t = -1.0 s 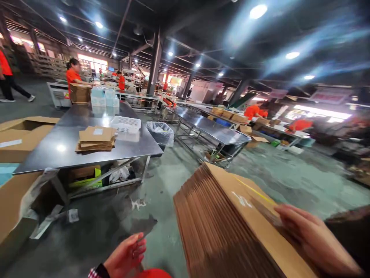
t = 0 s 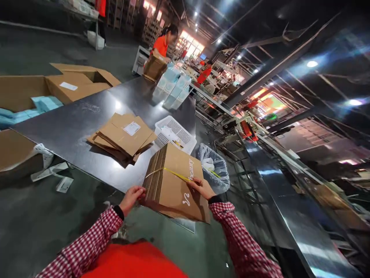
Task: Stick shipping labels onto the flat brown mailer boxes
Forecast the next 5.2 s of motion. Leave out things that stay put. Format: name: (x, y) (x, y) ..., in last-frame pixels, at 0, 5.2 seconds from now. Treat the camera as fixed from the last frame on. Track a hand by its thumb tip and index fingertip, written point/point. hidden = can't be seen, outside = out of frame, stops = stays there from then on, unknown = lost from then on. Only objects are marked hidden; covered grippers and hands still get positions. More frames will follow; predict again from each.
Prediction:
yellow plastic strap: (175, 175) (192, 184)
left hand: (145, 188)/(145, 190) (147, 175)/(149, 173)

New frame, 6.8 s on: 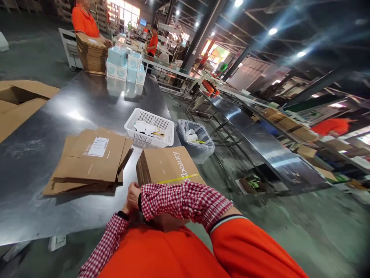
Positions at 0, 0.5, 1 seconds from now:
thick bundle of flat brown mailers: (169, 181) (169, 184) (185, 190)
yellow plastic strap: (175, 180) (137, 185) (227, 145)
right hand: (116, 196)/(120, 198) (118, 181)/(126, 184) (233, 107)/(244, 113)

